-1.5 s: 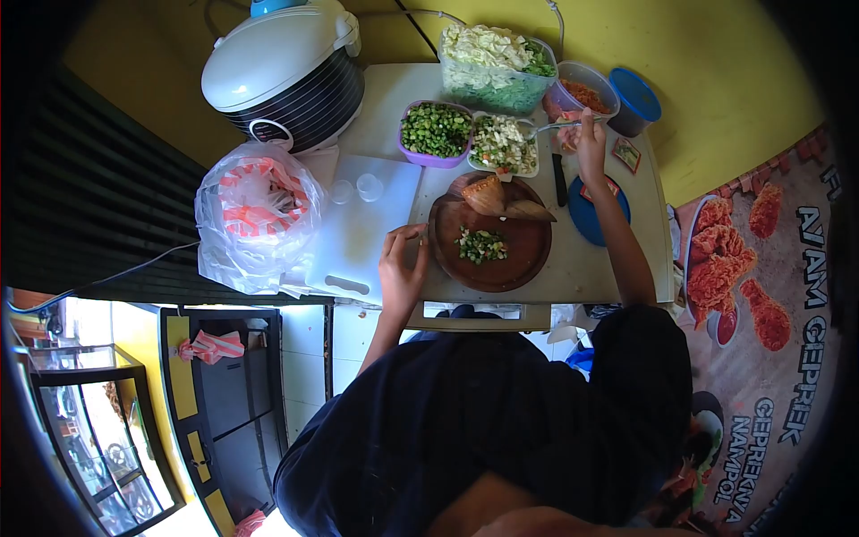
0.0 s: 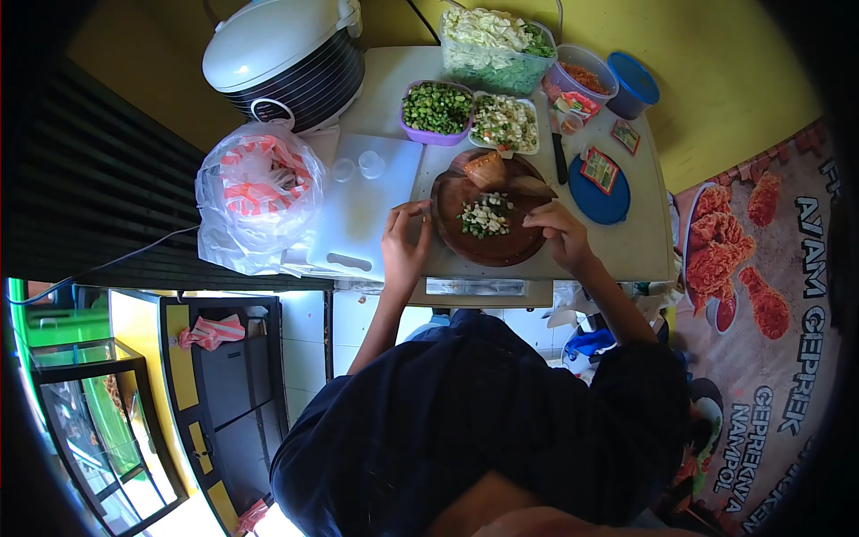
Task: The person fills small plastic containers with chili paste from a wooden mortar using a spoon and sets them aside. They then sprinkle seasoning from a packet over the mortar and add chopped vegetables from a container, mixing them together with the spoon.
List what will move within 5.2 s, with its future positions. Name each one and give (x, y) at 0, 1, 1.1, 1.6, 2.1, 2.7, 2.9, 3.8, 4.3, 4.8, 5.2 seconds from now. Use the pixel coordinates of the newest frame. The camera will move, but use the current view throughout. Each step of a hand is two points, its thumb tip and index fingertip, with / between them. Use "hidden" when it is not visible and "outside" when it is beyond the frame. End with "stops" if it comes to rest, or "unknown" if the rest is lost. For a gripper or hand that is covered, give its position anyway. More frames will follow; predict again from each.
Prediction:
metal spoon: (518, 213) (508, 197) (512, 191) (447, 203) (435, 206) (438, 230) stops
red Royco seasoning packet: (625, 136) (625, 136) (625, 136) (625, 136) (625, 136) (625, 136) (625, 136) (625, 136) (619, 137) (611, 181) (548, 194)
left hand: (426, 221)/(425, 204) (426, 222)/(425, 207) (426, 222)/(425, 206) (407, 211)/(396, 194) (417, 220)/(395, 194) (482, 216)/(471, 177) (496, 206)/(488, 177) (606, 225)/(605, 200) (600, 225)/(602, 205) (587, 190)/(584, 183) (529, 198)/(517, 173)
right hand: (545, 226)/(534, 222) (551, 215)/(537, 213) (558, 198)/(541, 201) (440, 246)/(445, 235) (446, 252)/(434, 236) (509, 234)/(507, 224) (536, 225)/(537, 217) (620, 185)/(619, 173) (622, 138)/(631, 127) (625, 180)/(630, 178) (580, 173)/(570, 168)

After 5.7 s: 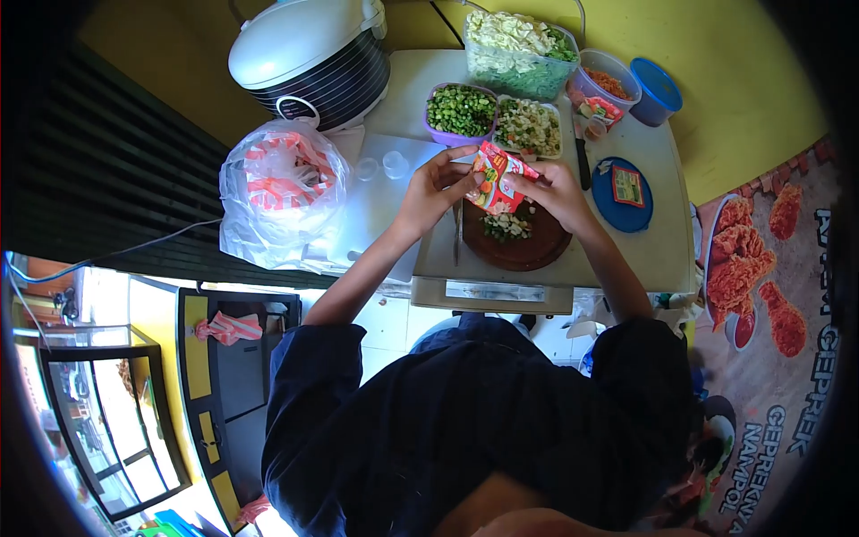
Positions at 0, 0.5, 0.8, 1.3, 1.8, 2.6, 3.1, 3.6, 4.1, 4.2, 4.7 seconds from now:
red Royco seasoning packet: (499, 179) (516, 178) (523, 179) (524, 176) (513, 174) (530, 173) (508, 170) (529, 159) (504, 168) (512, 171) (533, 164)
left hand: (478, 177)/(475, 149) (492, 191)/(489, 149) (499, 194)/(497, 156) (500, 195)/(504, 161) (489, 192)/(490, 160) (506, 187)/(508, 156) (483, 183)/(484, 153) (503, 170)/(501, 142) (482, 183)/(476, 149) (490, 186)/(482, 151) (511, 176)/(501, 142)
right hand: (510, 180)/(504, 179) (539, 172)/(530, 189) (552, 172)/(539, 178) (536, 188)/(528, 183) (527, 190)/(518, 184) (539, 186)/(532, 183) (521, 183)/(516, 182) (537, 172)/(531, 171) (515, 181)/(509, 176) (521, 183)/(516, 179) (541, 173)/(537, 170)

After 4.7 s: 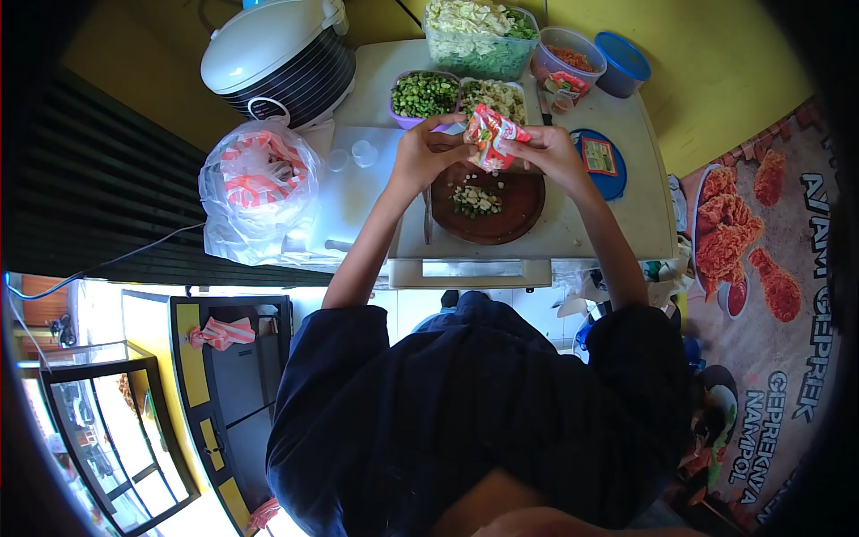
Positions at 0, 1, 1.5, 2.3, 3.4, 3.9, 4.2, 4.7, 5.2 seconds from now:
red Royco seasoning packet: (494, 138) (474, 148) (475, 149) (472, 154) (569, 75) stops
red and green seasoning sachet: (599, 156) (599, 156) (599, 156) (599, 156) (599, 156) (599, 156) (599, 153) (609, 119) (599, 108)
left hand: (473, 151)/(461, 120) (458, 161)/(445, 128) (460, 162)/(442, 127) (449, 170)/(431, 144) (411, 184)/(412, 177) stops
right hand: (502, 146)/(499, 144) (484, 152)/(482, 150) (484, 150)/(481, 147) (486, 148)/(481, 145) (587, 69)/(574, 64) (577, 85)/(576, 69) (604, 157)/(595, 136) (617, 124)/(611, 116) (599, 99)/(597, 80)

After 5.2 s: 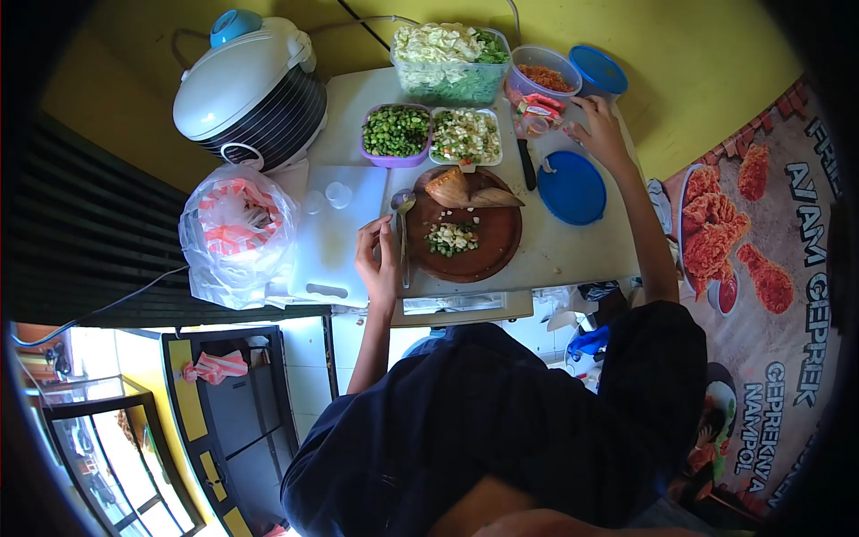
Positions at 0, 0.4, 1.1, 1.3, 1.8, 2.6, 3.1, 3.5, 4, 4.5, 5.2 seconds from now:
metal spoon: (404, 228) (404, 228) (404, 228) (399, 231) (417, 239) (390, 234) (383, 227) (376, 221) (400, 245) (442, 207) (396, 217)
wooden pestle: (467, 195) (466, 195) (489, 203) (503, 208) (491, 214) (491, 209) (501, 200) (509, 198) (510, 198) (521, 179) (486, 193)
left hand: (384, 228)/(388, 220) (383, 229)/(388, 220) (389, 232)/(381, 223) (408, 247)/(391, 252) (396, 252)/(401, 261) (373, 253)/(377, 257) (362, 238)/(374, 250) (358, 235)/(369, 251) (379, 250)/(384, 263) (427, 206)/(425, 226) (387, 223)/(380, 228)
right hand: (574, 121)/(572, 101) (478, 209)/(481, 184) (510, 221)/(507, 200) (522, 225)/(518, 205) (508, 238)/(502, 205) (502, 222)/(499, 195) (511, 215)/(509, 189) (520, 212)/(516, 187) (522, 210)/(519, 184) (533, 194)/(530, 170) (485, 198)/(487, 180)

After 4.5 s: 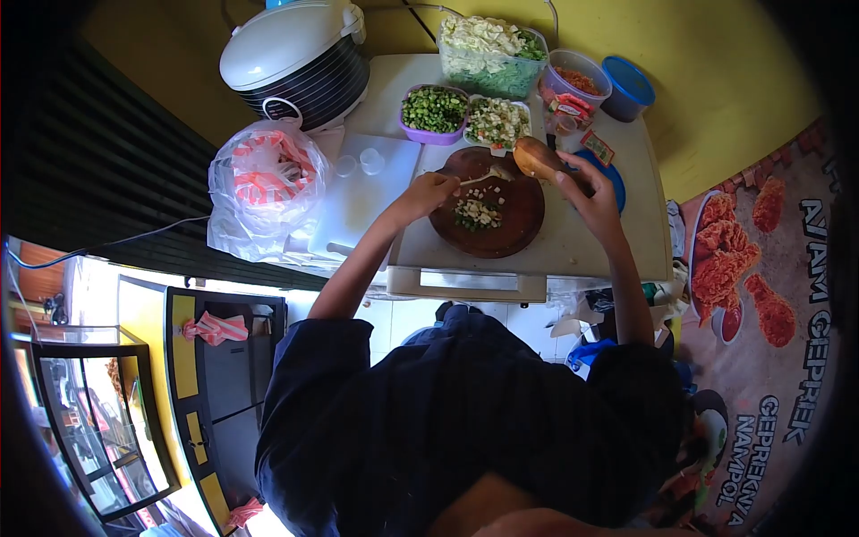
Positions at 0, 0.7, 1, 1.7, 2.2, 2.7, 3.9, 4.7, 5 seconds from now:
metal spoon: (472, 180) (429, 185) (429, 185) (436, 183) (433, 184) stops
wooden pestle: (549, 165) (513, 175) (507, 175) (507, 186) (500, 177) (503, 182) (506, 197) (503, 188) (503, 188)
left hand: (458, 179)/(453, 199) (418, 191)/(409, 196) (411, 191)/(406, 192) (415, 192)/(409, 193) (425, 197)/(413, 187) (429, 204)/(416, 187) stops
right hand: (559, 177)/(558, 156) (513, 177)/(516, 164) (503, 174)/(507, 156) (508, 192)/(511, 169) (503, 186)/(504, 163) (505, 190)/(503, 164) (504, 203)/(511, 175) (504, 196)/(504, 170) (503, 196)/(503, 168)

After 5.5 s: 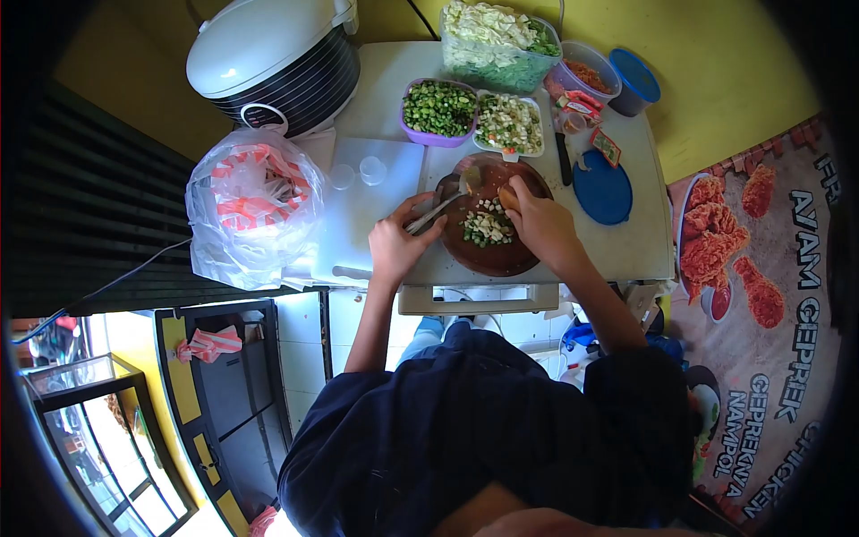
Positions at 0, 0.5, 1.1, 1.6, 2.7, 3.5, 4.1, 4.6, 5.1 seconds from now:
metal spoon: (447, 201) (448, 201) (447, 205) (448, 204) (449, 190) (466, 191) (474, 214) (452, 211) (467, 186)
wooden pestle: (511, 199) (521, 197) (526, 187) (527, 198) (548, 188) (540, 200) (557, 196) (559, 199) (553, 205)
left hand: (443, 222)/(426, 195) (444, 224)/(427, 195) (447, 226)/(429, 199) (445, 225)/(428, 198) (438, 205)/(436, 194) (448, 201)/(452, 200) (456, 222)/(458, 216) (440, 217)/(437, 210) (472, 192)/(467, 186)
right hand: (509, 213)/(515, 184) (522, 208)/(525, 180) (523, 198)/(526, 172) (526, 210)/(528, 176) (551, 185)/(539, 172) (542, 219)/(534, 183) (556, 211)/(553, 176) (560, 198)/(557, 183) (556, 201)/(549, 188)

